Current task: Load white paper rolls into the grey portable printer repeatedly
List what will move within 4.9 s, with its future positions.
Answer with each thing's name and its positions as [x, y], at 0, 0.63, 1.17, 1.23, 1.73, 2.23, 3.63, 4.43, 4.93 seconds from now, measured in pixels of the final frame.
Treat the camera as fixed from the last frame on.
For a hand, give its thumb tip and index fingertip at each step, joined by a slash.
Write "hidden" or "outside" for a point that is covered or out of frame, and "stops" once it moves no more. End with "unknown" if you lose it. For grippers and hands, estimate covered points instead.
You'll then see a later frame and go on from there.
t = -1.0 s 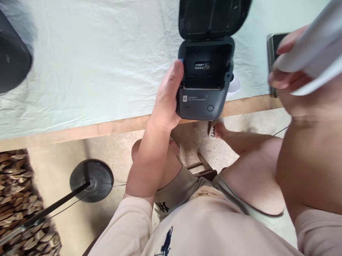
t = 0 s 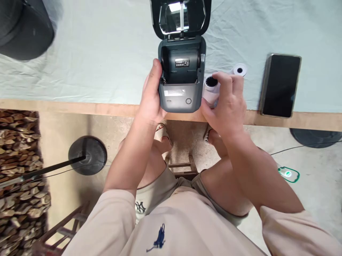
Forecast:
grey portable printer: [181, 77] [171, 82] [180, 91] [180, 91] [181, 87] [180, 86] [185, 94] [176, 81] [176, 81]
white paper roll with wide black core: [211, 89] [227, 80] [190, 76] [190, 82] [180, 87] [181, 102] [187, 91] [224, 72] [207, 85]
left hand: [158, 50]/[184, 48] [147, 59]/[172, 60] [169, 68]/[180, 62] [170, 72]/[181, 63] [179, 93]/[175, 64] [180, 101]/[162, 53] [174, 75]/[184, 68] [158, 63]/[173, 72] [158, 65]/[174, 72]
right hand: [200, 100]/[211, 80] [222, 89]/[224, 66] [195, 86]/[191, 74] [195, 83]/[192, 78] [188, 93]/[196, 76] [194, 66]/[198, 44] [195, 90]/[191, 80] [216, 71]/[219, 59] [205, 95]/[204, 66]

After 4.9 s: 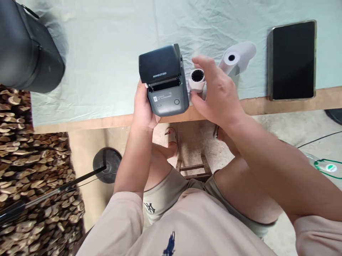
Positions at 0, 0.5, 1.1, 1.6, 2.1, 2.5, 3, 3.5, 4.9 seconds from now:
grey portable printer: [165, 83] [171, 88] [170, 87] [171, 88] [173, 88] [175, 92] [169, 90] [174, 87] [170, 87]
white paper roll with narrow core: [231, 62] [231, 62] [231, 62] [231, 62] [248, 45] [165, 76] [158, 89] [169, 92] [162, 86]
left hand: [144, 72]/[162, 75] [150, 71]/[170, 73] [149, 72]/[166, 76] [149, 66]/[178, 73] [146, 68]/[173, 72] [156, 73]/[167, 71] [151, 72]/[161, 69] [175, 101]/[159, 62] [133, 70]/[168, 70]
right hand: [199, 92]/[191, 62] [209, 69]/outside [188, 94]/[173, 81] [227, 67]/[248, 32] [235, 54]/outside [180, 76]/[160, 62] [175, 90]/[169, 97] [206, 44]/outside [173, 73]/[181, 36]

